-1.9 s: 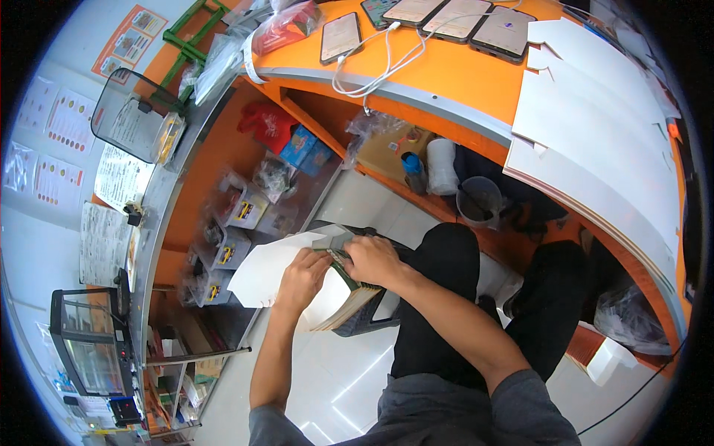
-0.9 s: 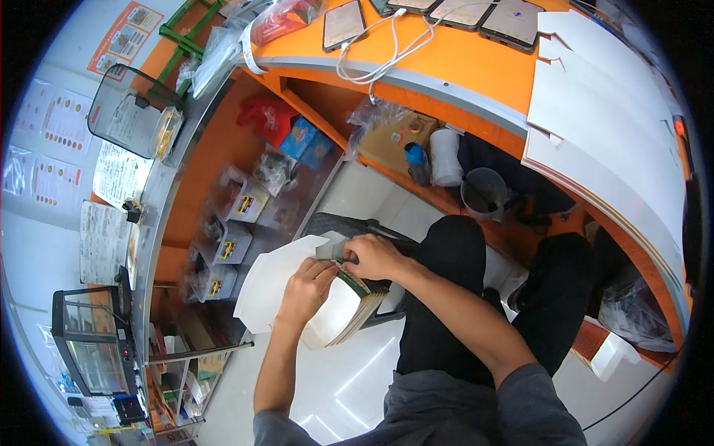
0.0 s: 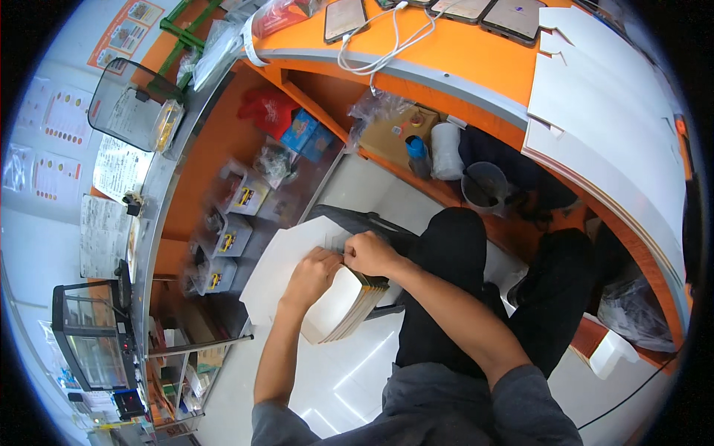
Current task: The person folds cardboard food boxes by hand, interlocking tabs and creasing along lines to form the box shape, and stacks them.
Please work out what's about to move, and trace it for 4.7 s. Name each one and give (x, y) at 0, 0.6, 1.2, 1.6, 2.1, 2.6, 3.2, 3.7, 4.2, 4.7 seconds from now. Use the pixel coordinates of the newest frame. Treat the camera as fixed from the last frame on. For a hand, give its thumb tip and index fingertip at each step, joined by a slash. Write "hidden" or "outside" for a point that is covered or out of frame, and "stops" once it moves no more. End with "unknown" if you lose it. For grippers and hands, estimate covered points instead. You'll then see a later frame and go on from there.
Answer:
printed cardboard food box: (299, 279) (304, 279) (294, 251) stops
printed cardboard food box: (611, 118) (611, 118) (611, 118) (611, 118) (611, 118) (611, 118) (615, 110) (614, 102) (409, 207) (417, 284)
left hand: (337, 266)/(339, 262) (299, 320)/(304, 312) (299, 289)/(298, 286) (296, 286)/(283, 291) (288, 297)/(262, 296) (445, 283)/(437, 261) (570, 245)/(577, 198) (566, 241)/(577, 204) (396, 345)/(403, 291) (411, 334)/(409, 327)
right hand: (345, 257)/(348, 254) (344, 263)/(349, 263) (527, 302)/(556, 257) (634, 217)/(636, 196) (637, 222)/(637, 198) (626, 224)/(635, 194) (625, 226)/(637, 201) (651, 201)/(649, 179) (479, 397)/(457, 382) (448, 380)/(433, 367)

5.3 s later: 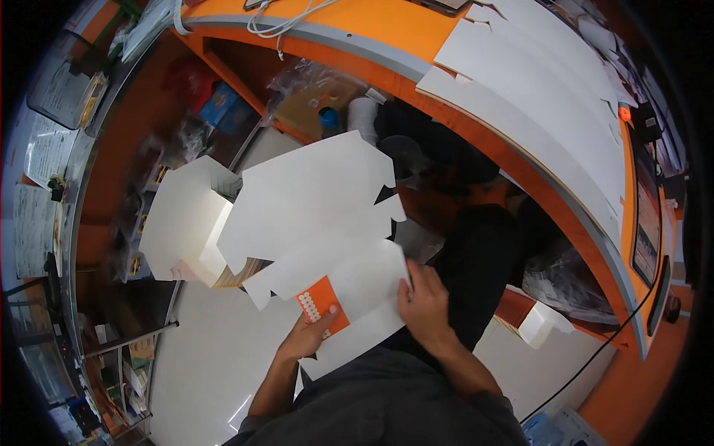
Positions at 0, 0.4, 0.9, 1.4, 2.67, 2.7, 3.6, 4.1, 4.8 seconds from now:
printed cardboard food box: (318, 240) (323, 246) (352, 237) (363, 233) (332, 244) (331, 244) (314, 311) (327, 288) (426, 228)
left hand: (331, 303)/(339, 303) (331, 311)/(331, 300) (298, 292)/(283, 279) (382, 271)/(377, 258) (390, 295)/(397, 287) (393, 296)/(398, 286) (381, 301)/(377, 268) (383, 297)/(389, 262) (387, 296)/(360, 259)
right hand: (403, 283)/(407, 257) (385, 288)/(387, 264) (385, 287)/(388, 290) (429, 290)/(425, 269) (399, 312)/(399, 305) (404, 309)/(405, 299) (374, 301)/(378, 288) (393, 300)/(393, 277) (473, 274)/(479, 266)

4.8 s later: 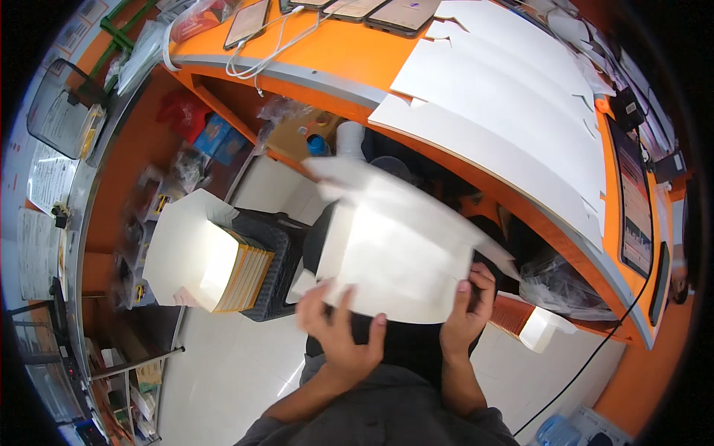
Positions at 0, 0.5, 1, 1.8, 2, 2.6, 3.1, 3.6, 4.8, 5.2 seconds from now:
printed cardboard food box: (399, 248) (413, 269) (431, 283) (431, 309) (432, 309) (442, 311) (426, 308) (419, 309) (317, 273) (168, 255)
left hand: (371, 313)/(341, 280) (333, 286)/(335, 258) (360, 320)/(374, 306) (368, 319)/(383, 301) (373, 322)/(386, 301) (395, 316)/(398, 280) (387, 314)/(387, 282) (388, 318)/(385, 286) (262, 295)/(270, 276) (179, 294)/(190, 297)
right hand: (456, 286)/(462, 278) (414, 322)/(418, 312) (411, 276)/(418, 247) (395, 312)/(404, 292) (397, 312)/(406, 291) (440, 301)/(450, 277) (432, 313)/(424, 300) (424, 320)/(421, 309) (370, 308)/(387, 266) (201, 234)/(206, 213)

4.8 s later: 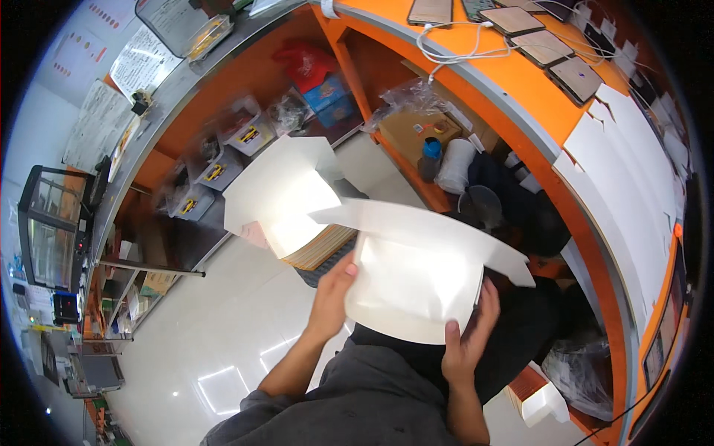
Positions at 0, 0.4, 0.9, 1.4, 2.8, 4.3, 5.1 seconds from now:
printed cardboard food box: (415, 268) (260, 184) (264, 190) (264, 185) (271, 186) (261, 192) (278, 194)
printed cardboard food box: (625, 195) (625, 195) (625, 195) (625, 195) (625, 195) (625, 195) (637, 186)
left hand: (352, 265)/(361, 251) (252, 226)/(260, 233) (267, 229)/(255, 216) (326, 216)/(324, 198) (310, 198)/(318, 191) (310, 192)/(311, 186) (339, 190)/(342, 162)
right hand: (450, 320)/(477, 288) (321, 180)/(329, 162) (316, 187)/(319, 191) (332, 199)/(324, 181) (335, 207)/(335, 195) (505, 279)/(518, 264) (635, 280)/(639, 265)

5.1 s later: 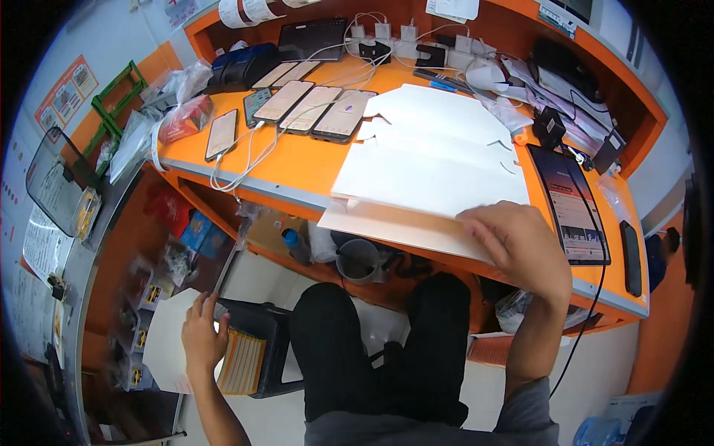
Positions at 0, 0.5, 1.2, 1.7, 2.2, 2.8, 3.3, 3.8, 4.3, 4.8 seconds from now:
printed cardboard food box: (433, 158) (311, 239) (317, 336) (322, 337) (343, 330) (308, 320) (277, 339) (261, 372) (272, 376) (297, 386)
left hand: (223, 316)/(214, 295) (214, 367)/(218, 341) (313, 394)/(310, 383) (312, 375)/(326, 375) (310, 372)/(308, 365) (341, 344)/(335, 335) (328, 357)/(330, 343) (339, 372)/(341, 361) (362, 377)/(358, 363) (349, 379)/(344, 361)
right hand: (472, 232)/(472, 216) (399, 364)/(385, 350) (390, 373)/(396, 351) (379, 367)/(380, 352) (386, 364)/(392, 354) (407, 358)/(417, 316) (385, 380)/(372, 372) (357, 380)/(352, 368) (334, 380)/(328, 368) (337, 384)/(333, 376)

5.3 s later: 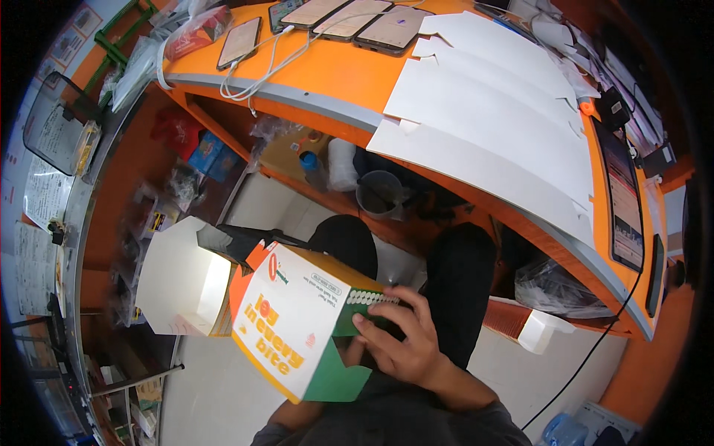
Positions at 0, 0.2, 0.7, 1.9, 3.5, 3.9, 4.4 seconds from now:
printed cardboard food box: (303, 323) (308, 309) (349, 274) (437, 310) (424, 323) (279, 293) (160, 272)
left hand: (364, 334)/(362, 309) (360, 331)/(359, 304) (324, 306)/(278, 286) (378, 331)/(391, 311) (378, 322)/(378, 296) (225, 321)/(225, 298) (177, 315)/(185, 312)
right hand: (364, 338)/(359, 319) (362, 340)/(367, 316) (414, 299)/(432, 280) (399, 315)/(392, 302) (414, 331)/(409, 321) (352, 302)/(350, 252) (188, 241)/(198, 238)

